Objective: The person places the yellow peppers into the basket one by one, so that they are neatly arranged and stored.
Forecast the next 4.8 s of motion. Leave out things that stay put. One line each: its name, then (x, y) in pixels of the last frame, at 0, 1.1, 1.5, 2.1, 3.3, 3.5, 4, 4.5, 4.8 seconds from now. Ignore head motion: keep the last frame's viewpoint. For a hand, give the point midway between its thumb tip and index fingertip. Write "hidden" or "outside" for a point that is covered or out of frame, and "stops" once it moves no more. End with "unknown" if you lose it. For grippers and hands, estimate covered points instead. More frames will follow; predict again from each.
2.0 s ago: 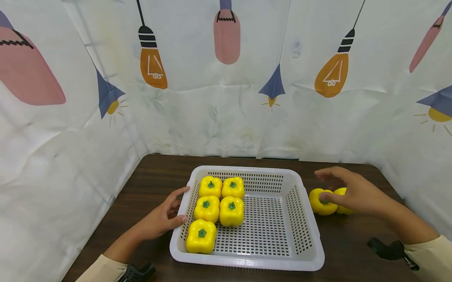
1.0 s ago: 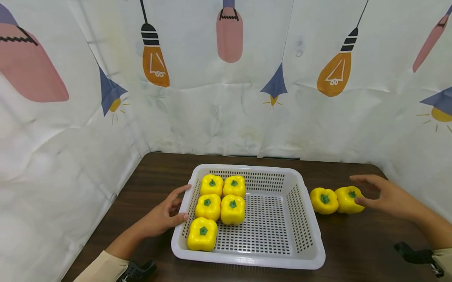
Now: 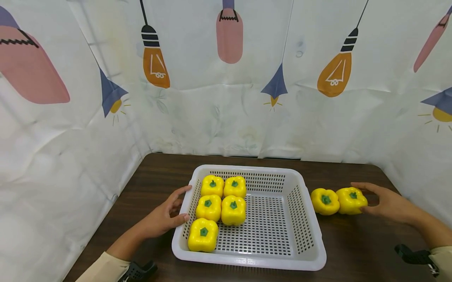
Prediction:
yellow bell pepper: (352, 201) (357, 193) (351, 194) (329, 199) (291, 216) (286, 218) (274, 223) (263, 228) (256, 230)
right hand: (352, 198) (361, 190) (354, 191) (333, 199) (293, 216) (286, 219) (275, 223) (262, 228) (254, 230)

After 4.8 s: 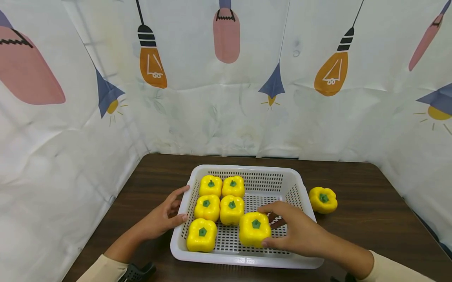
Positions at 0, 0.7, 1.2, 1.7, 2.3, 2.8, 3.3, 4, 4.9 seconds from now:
yellow bell pepper: (255, 230) (241, 232) (234, 235) (231, 236) stops
right hand: (253, 229) (238, 232) (230, 235) (227, 236) (227, 238) (231, 235) (255, 224) (292, 206) (316, 195)

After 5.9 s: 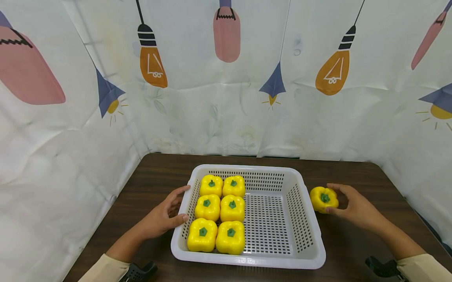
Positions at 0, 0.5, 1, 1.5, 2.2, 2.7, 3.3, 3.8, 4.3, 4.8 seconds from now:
yellow bell pepper: (324, 200) (324, 200) (325, 201) (328, 194) (328, 187) (319, 187) (303, 196) (294, 202) (284, 208) (276, 213)
right hand: (322, 199) (322, 200) (323, 200) (328, 193) (328, 186) (319, 187) (302, 196) (293, 204) (283, 210) (274, 214)

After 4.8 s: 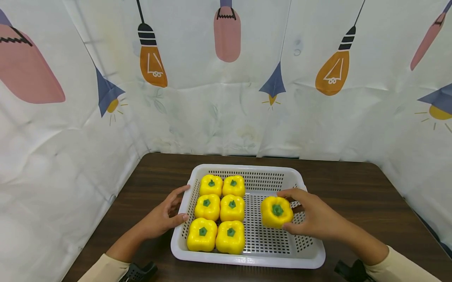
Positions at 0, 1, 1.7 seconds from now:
yellow bell pepper: (276, 212) (262, 222) (260, 225)
right hand: (274, 214) (259, 223) (255, 226)

